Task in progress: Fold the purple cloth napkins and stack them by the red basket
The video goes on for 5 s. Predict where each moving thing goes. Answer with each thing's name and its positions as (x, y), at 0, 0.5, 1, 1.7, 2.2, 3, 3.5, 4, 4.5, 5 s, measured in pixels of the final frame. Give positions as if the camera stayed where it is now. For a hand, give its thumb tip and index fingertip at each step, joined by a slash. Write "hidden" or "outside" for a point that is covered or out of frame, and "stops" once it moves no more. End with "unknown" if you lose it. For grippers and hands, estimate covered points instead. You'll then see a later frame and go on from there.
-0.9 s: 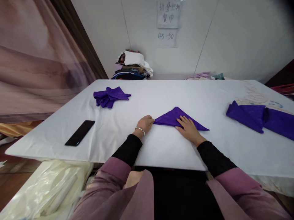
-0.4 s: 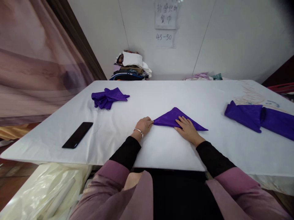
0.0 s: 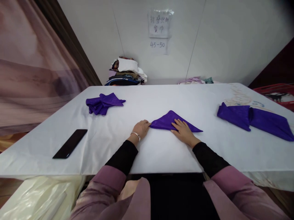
purple cloth napkin: (172, 121) (170, 122) (170, 131) (176, 135) (176, 133) (175, 132) stops
left hand: (149, 126)/(151, 124) (146, 130)/(149, 130) (155, 151)/(158, 150) (168, 133)/(169, 135) (164, 130)/(165, 127) (163, 129)/(163, 125) (159, 127)/(159, 124) (180, 137)/(179, 128) (185, 144)/(183, 131) (186, 146)/(184, 132)
right hand: (172, 130)/(172, 123) (172, 131)/(170, 124) (162, 153)/(157, 143) (182, 136)/(179, 136) (186, 127)/(188, 130) (187, 123)/(187, 127) (187, 124)/(187, 127) (186, 125)/(188, 128) (186, 123)/(188, 126) (186, 122)/(186, 121)

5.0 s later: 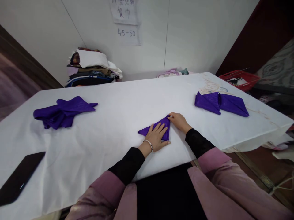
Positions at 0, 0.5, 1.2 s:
left hand: (171, 142)/(168, 128) (162, 136)/(166, 129) (153, 120)/(153, 121)
right hand: (169, 117)/(168, 115) (171, 118)/(171, 118) (176, 121)/(171, 125)

